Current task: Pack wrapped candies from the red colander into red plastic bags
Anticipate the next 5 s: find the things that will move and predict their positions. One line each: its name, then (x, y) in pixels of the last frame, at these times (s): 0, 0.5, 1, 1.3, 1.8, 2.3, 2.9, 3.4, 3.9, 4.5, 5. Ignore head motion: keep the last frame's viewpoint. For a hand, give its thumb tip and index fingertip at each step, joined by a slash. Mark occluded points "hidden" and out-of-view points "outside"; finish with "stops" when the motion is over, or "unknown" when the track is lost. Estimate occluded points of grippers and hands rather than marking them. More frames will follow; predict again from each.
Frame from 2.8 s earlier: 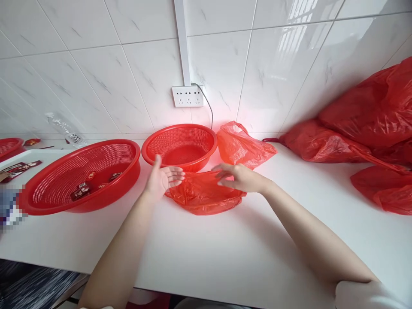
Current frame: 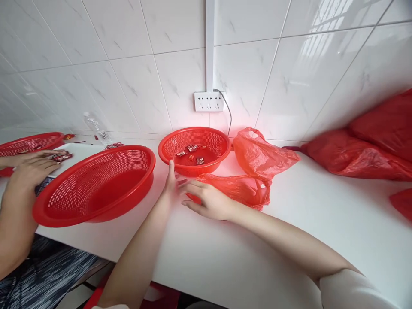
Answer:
red plastic colander: (194, 150) (199, 144) (202, 125) (215, 127) (211, 131) (198, 126) (206, 120) (199, 118) (220, 128) (205, 125) (193, 121)
small orange wrapped candy: (204, 147) (204, 147) (204, 147) (215, 154) (235, 167) (237, 176) (239, 174) (236, 192) stops
small orange wrapped candy: (191, 157) (191, 157) (191, 157) (191, 157) (191, 157) (191, 157) (191, 157) (191, 157) (217, 180) (231, 170) (229, 174)
right hand: (186, 204)/(179, 199) (251, 208)/(240, 203) (266, 184)/(255, 183) (230, 168)/(223, 167) (237, 171)/(229, 168) (241, 174)/(232, 174) (243, 180)/(249, 185) (242, 176)/(246, 185) (220, 197)/(213, 179) (232, 174)/(232, 181) (231, 179)/(231, 182)

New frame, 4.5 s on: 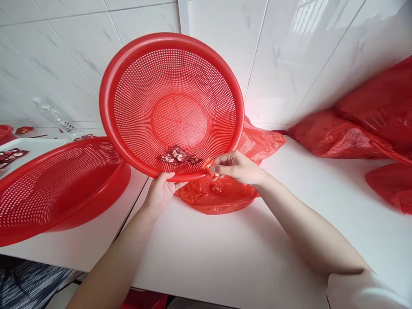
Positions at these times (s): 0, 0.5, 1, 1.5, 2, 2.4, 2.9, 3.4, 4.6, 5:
red plastic colander: (173, 110) (153, 104) (179, 103) (190, 124) (179, 116) (152, 99) (152, 101) (204, 125) (139, 95) (143, 96)
small orange wrapped candy: (209, 166) (209, 170) hidden hidden hidden (211, 179) hidden hidden hidden hidden
dark red candy packet: (194, 160) (194, 160) (194, 160) (207, 176) (219, 164) (218, 159) (223, 184) (223, 184) (223, 184) hidden
dark red candy packet: (169, 157) (169, 157) (169, 157) (169, 157) (169, 157) (169, 157) (169, 157) (194, 169) (208, 169) hidden
left hand: (175, 171)/(179, 165) (166, 166)/(168, 157) (185, 176)/(187, 164) (186, 176)/(192, 167) (180, 173)/(183, 166) (172, 168)/(170, 155) (172, 169)/(171, 158) (200, 187)/(200, 170) (165, 168)/(164, 154) (167, 169)/(166, 155)
right hand: (211, 169)/(213, 176) (212, 174)/(213, 177) (211, 166)/(207, 160) (208, 187)/(202, 177) (216, 162)/(215, 162) (221, 158)/(222, 153) (222, 183)/(222, 179) (200, 185)/(195, 164) (214, 172)/(209, 173) unknown

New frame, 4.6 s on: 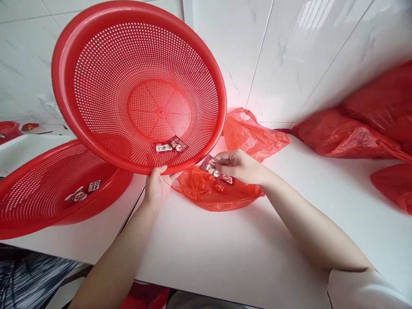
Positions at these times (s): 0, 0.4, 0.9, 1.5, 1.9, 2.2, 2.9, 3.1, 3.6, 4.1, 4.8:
red plastic colander: (142, 91) (146, 92) (205, 112) (188, 110) (156, 101) (151, 99) (216, 111) (205, 114) (150, 109) (167, 133) (164, 128)
dark red candy packet: (178, 144) (178, 144) (206, 162) (213, 165) (212, 177) (220, 182) hidden hidden hidden (218, 183) (218, 183)
red candy packet with white label: (164, 148) (164, 148) (164, 148) (164, 148) (164, 148) (164, 148) (200, 173) (206, 177) (213, 182) (210, 193) (210, 193)
left hand: (168, 165)/(167, 151) (170, 166)/(169, 152) (198, 182)/(198, 166) (185, 172)/(188, 160) (171, 165)/(171, 151) (168, 165)/(166, 150) (202, 185)/(205, 169) (195, 180)/(199, 166) (165, 162)/(164, 158) (162, 162)/(168, 160) (166, 167)/(167, 173)

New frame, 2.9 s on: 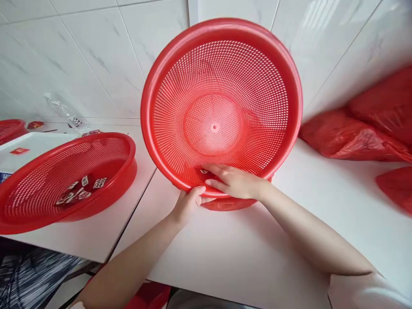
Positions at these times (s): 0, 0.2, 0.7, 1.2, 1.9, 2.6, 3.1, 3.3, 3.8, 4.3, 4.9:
red plastic bag: (228, 203) (228, 203) (228, 203) (228, 203) (228, 203) (230, 158) (243, 134) (229, 149) (230, 147) (237, 140) (232, 142)
red plastic colander: (221, 110) (209, 113) (155, 108) (171, 132) (168, 126) stops
red candy packet with white label: (204, 172) (210, 176) (216, 181) (213, 192) (213, 192) hidden hidden hidden hidden hidden hidden
left hand: (206, 184)/(209, 168) (199, 179)/(203, 165) (169, 161)/(168, 157) (165, 160)/(171, 158) (169, 165)/(170, 171) (148, 109)/(151, 107) (247, 125)/(237, 148) (240, 126)/(219, 151) (228, 119)/(242, 141) (230, 129)/(234, 143) (218, 119)/(235, 114)
right hand: (210, 182)/(200, 167) (214, 180)/(202, 178) (222, 180)/(216, 178) unknown

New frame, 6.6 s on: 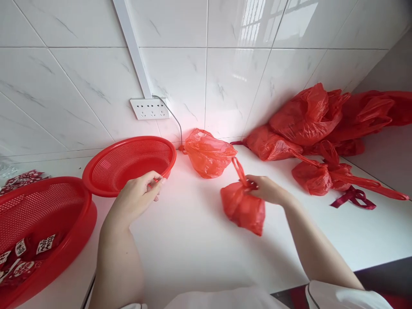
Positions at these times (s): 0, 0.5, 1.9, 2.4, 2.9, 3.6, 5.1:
red plastic bag: (243, 204) (292, 169) stops
red plastic bag: (209, 154) (209, 154) (209, 154) (209, 154) (209, 154) (209, 154) (198, 222)
red plastic colander: (40, 239) (40, 239) outside hidden hidden (157, 166) (152, 165)
red plastic colander: (129, 165) (129, 165) (140, 170) (37, 192) outside (25, 251) (30, 229)
left hand: (165, 181)/(162, 189) (125, 179)/(118, 181) (102, 201)/(102, 204) unknown
right hand: (250, 190)/(245, 186) (237, 165)/(236, 154) (162, 184)/(159, 184) (154, 203)/(140, 213) (58, 251)/(41, 262) (87, 246)/(85, 254) (213, 201)/(211, 210)

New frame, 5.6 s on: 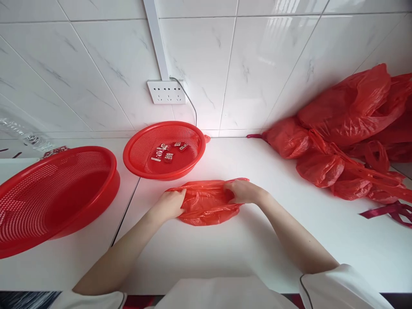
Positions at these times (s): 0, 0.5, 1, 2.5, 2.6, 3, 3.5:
red plastic colander: (165, 149) (165, 149) (165, 149) hidden (200, 137) (174, 135) (172, 135)
dark red candy packet: hidden hidden hidden (213, 166) (212, 165) (206, 165) (203, 178)
left hand: (182, 208)/(185, 196) (179, 210)/(179, 204) (170, 169)/(183, 178) unknown
right hand: (235, 200)/(230, 197) (226, 205)/(213, 188) (213, 189)/(206, 186) (211, 169)/(210, 162) (209, 166)/(211, 164) (209, 164)/(210, 165) (207, 171)/(209, 177)

